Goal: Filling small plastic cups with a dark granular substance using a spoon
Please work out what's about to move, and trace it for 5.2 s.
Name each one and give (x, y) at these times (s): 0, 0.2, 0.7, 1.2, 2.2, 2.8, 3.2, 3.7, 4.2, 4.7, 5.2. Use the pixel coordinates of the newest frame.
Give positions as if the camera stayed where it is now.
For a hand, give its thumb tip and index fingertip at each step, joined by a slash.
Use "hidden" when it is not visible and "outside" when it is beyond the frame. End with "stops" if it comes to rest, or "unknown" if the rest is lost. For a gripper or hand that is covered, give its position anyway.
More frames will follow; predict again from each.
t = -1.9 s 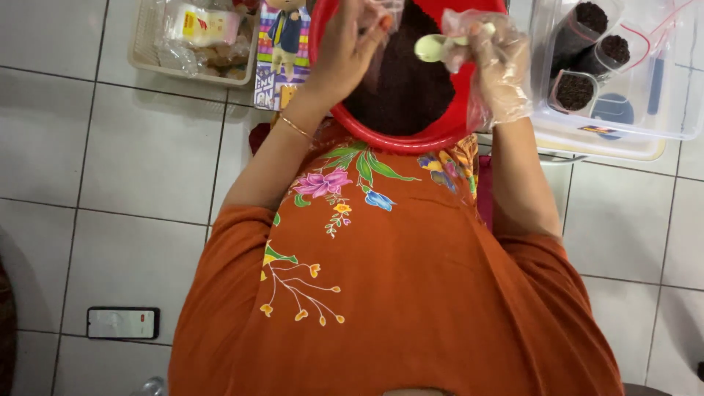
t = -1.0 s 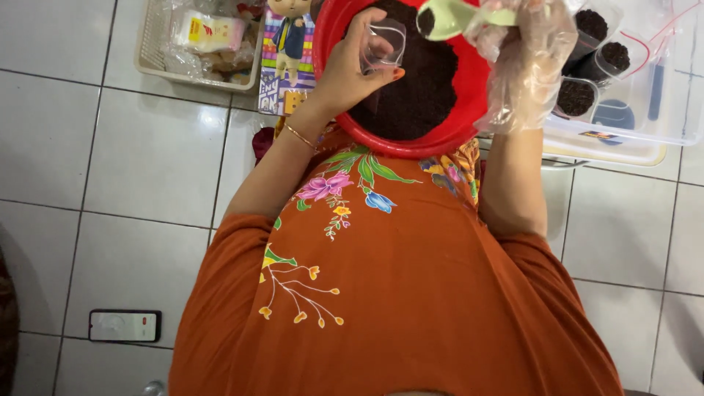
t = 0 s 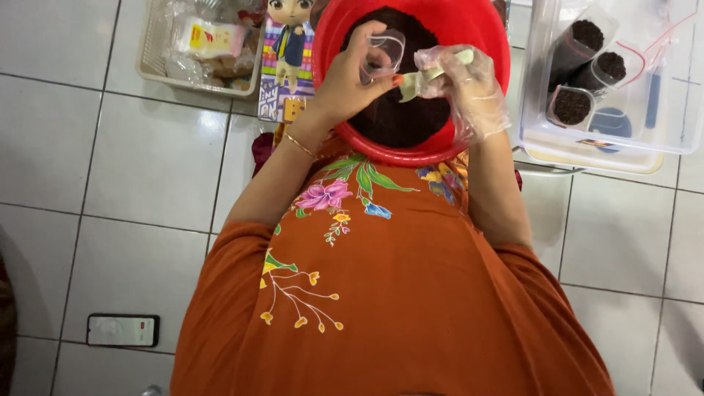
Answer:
pale green plastic spoon: (431, 75) (436, 68) (466, 30) (435, 69) (432, 1) (425, 23) (438, 40) (456, 13) (441, 58) (452, 20) (435, 80)
right hand: (441, 53)/(433, 59) (451, 45)/(437, 51) (489, 31)/(489, 21) (444, 46)/(431, 54) (441, 0)/outside (441, 21)/(427, 31) (454, 16)/(446, 24) (476, 2)/(455, 3) (457, 31)/(447, 45) (479, 9)/(460, 17) (443, 53)/(437, 72)

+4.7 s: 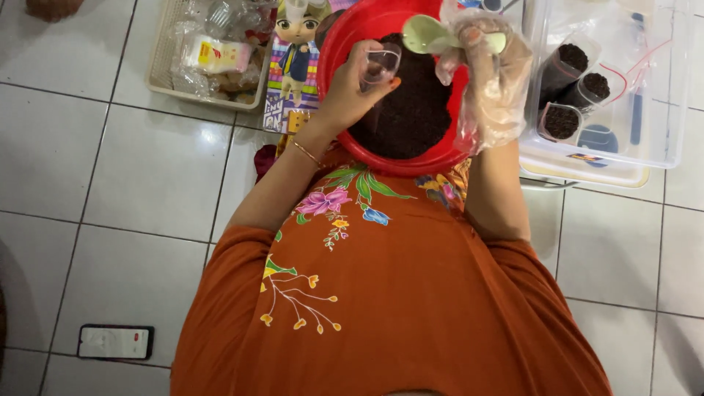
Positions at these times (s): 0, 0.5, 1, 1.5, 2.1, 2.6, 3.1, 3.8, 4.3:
pale green plastic spoon: (449, 40) (433, 95) (452, 42) (423, 102) (476, 54) (451, 72) (435, 98) (452, 69) (433, 105)
left hand: (395, 85)/(385, 55) (401, 93)/(385, 59) (402, 97)/(389, 50) (401, 96)/(388, 50) (403, 99)/(390, 50) (402, 98)/(390, 50) (401, 98)/(389, 50) (402, 97)/(390, 52) (399, 88)/(390, 49)
right hand: (474, 29)/(456, 37) (440, 70)/(435, 88) (481, 31)/(468, 34) (436, 83)/(418, 97) (508, 36)/(496, 49) (471, 55)/(451, 58) (457, 72)/(445, 85) (475, 57)/(458, 57) (457, 78)/(445, 92)

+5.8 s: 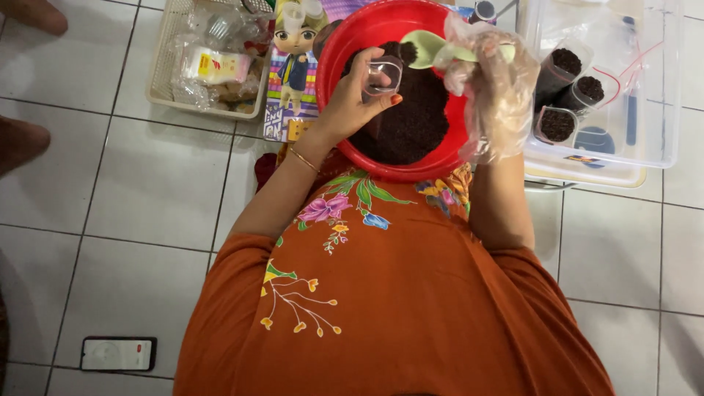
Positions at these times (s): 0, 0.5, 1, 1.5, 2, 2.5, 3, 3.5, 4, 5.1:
pale green plastic spoon: (451, 51) (418, 122) (463, 59) (446, 97) (432, 114) (435, 112) (419, 122) (418, 126) (460, 110) (410, 107)
small clear plastic zip bag: (381, 85) (379, 80) (381, 84) (382, 86) (373, 86) (384, 88) (389, 73) (388, 91) (392, 89) (391, 96)
left hand: (398, 100)/(385, 55) (390, 84)/(383, 53) (399, 103)/(384, 55) (402, 75)/(384, 76) (363, 58)/(376, 66) (376, 63)/(390, 71) (407, 74)/(384, 76) (396, 64)/(373, 87) (386, 62)/(411, 60) (309, 95)/(318, 94)
right hand: (478, 53)/(476, 37) (436, 98)/(417, 114) (490, 49)/(485, 58) (466, 81)/(444, 91) (434, 102)/(428, 101) (444, 100)/(439, 96) (425, 108)/(417, 111) (416, 116)/(412, 119) (480, 93)/(466, 102) (407, 109)/(406, 104)

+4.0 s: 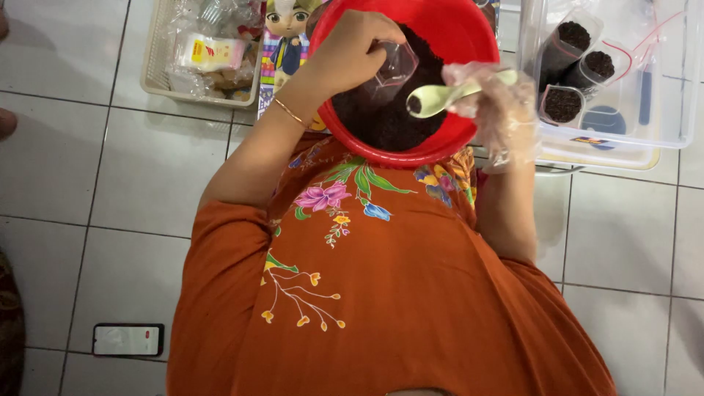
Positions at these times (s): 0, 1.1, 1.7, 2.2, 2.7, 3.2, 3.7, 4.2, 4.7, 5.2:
pale green plastic spoon: (456, 92) (407, 90) (406, 86) (403, 86) (408, 86) (408, 80) (431, 80) (441, 97) (418, 66) (401, 79)
left hand: (381, 44)/(407, 41) (301, 81)/(310, 79) (266, 144)/(277, 144) (270, 130)/(278, 131) (271, 127)/(275, 128) (304, 125)/(292, 73) (379, 118)/(395, 60) (377, 108)/(391, 70) (377, 111)/(392, 63) (382, 107)/(397, 56)
right hand: (477, 74)/(462, 83) (403, 93)/(402, 88) (404, 93)/(406, 87) (401, 93)/(403, 89) (408, 92)/(410, 87) (405, 88)/(405, 81) (436, 72)/(431, 68) (459, 77)/(451, 80) (436, 66)/(428, 64) (411, 79)/(402, 76)

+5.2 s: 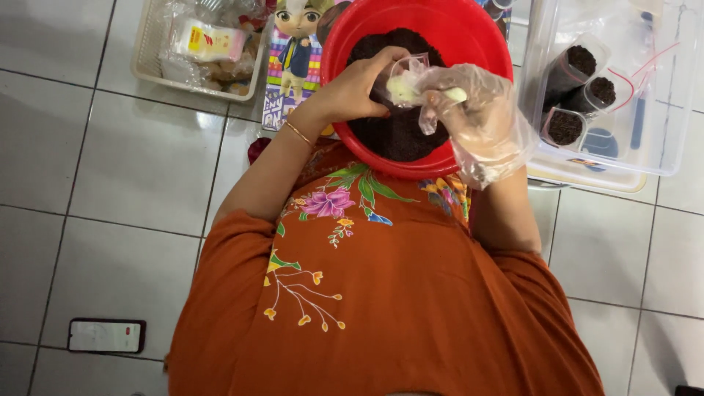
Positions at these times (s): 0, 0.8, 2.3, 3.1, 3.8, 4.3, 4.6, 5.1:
pale green plastic spoon: (421, 91) (429, 121) (456, 114) (471, 94) (438, 85) (424, 92) (445, 82) (417, 121)
left hand: (391, 113)/(411, 62) (404, 117)/(405, 80) (411, 112)/(413, 72) (394, 53)/(420, 57) (403, 56)/(392, 73) (391, 70)/(369, 78) (392, 69)/(377, 73) (396, 61)/(407, 64)
right hand: (432, 93)/(422, 89) (439, 104)/(436, 112) (474, 91)/(460, 97) (476, 105)/(461, 88) (437, 87)/(418, 64) (425, 94)/(417, 88) (447, 83)/(435, 76) (433, 104)/(425, 108)

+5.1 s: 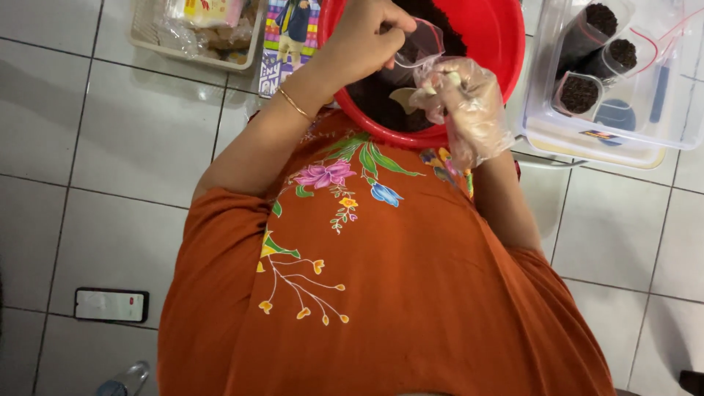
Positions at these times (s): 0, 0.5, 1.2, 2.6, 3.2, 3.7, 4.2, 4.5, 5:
pale green plastic spoon: (421, 93) (441, 95) (477, 40) (504, 44) (435, 101) (514, 47) (478, 78) (407, 95) (415, 100)
left hand: (401, 30)/(412, 34) (404, 57)/(399, 64) (402, 52)/(406, 60) (400, 49)/(400, 59) stops
right hand: (438, 74)/(430, 80) (451, 78)/(447, 82) (501, 41)/(495, 43) (528, 49)/(518, 42) (440, 84)/(431, 93) (562, 32)/(545, 42) (498, 70)/(488, 71) (420, 92)/(412, 89) (428, 89)/(418, 98)

